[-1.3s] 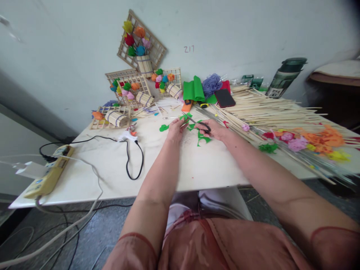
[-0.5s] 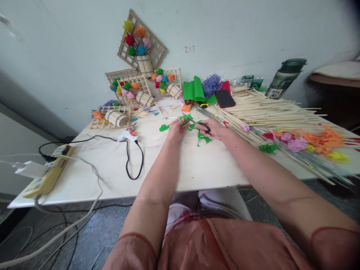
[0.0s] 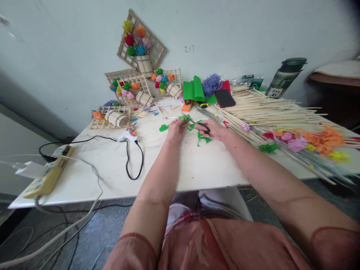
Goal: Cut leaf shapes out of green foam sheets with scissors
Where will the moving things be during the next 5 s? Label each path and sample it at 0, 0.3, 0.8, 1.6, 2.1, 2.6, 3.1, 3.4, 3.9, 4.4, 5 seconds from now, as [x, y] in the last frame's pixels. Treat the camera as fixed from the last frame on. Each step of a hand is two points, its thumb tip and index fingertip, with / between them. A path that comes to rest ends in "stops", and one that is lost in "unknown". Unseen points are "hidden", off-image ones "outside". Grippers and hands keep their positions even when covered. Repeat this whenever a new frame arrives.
black-handled scissors: [199, 124] [199, 124] [200, 125] [202, 120] [207, 114] [205, 116] [204, 115] [205, 115] [206, 114] [209, 111] [204, 115]
small green foam leaf: [183, 119] [184, 119] [185, 119] [187, 123] [177, 124] [170, 125] stops
rectangular green foam piece: hidden hidden hidden [183, 119] [183, 119] [183, 119] [183, 119] [183, 119] [183, 119] [191, 116] [191, 117]
right hand: [194, 129]/[197, 130] [194, 128]/[196, 129] [193, 127]/[197, 129] [195, 123]/[201, 124] [201, 121]/[203, 116] [204, 123]/[203, 117] [203, 123]/[204, 117] [203, 123]/[204, 117] [204, 122]/[205, 117] [204, 116]/[204, 113] [198, 118]/[200, 120]

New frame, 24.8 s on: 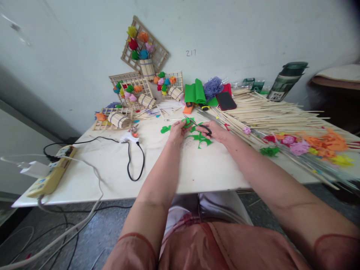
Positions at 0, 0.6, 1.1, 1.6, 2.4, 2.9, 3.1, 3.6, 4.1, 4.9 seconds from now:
black-handled scissors: [200, 127] [199, 126] [199, 126] [199, 126] [199, 127] [200, 127] [199, 127] [200, 127] [200, 127] [207, 120]
right hand: [193, 129]/[200, 132] [193, 130]/[199, 133] [193, 130]/[200, 132] [193, 130]/[199, 132] [193, 130]/[199, 133] [194, 131]/[198, 133] [193, 131]/[200, 133] [192, 131]/[200, 133] [194, 131]/[199, 132] [201, 122]/[205, 125]

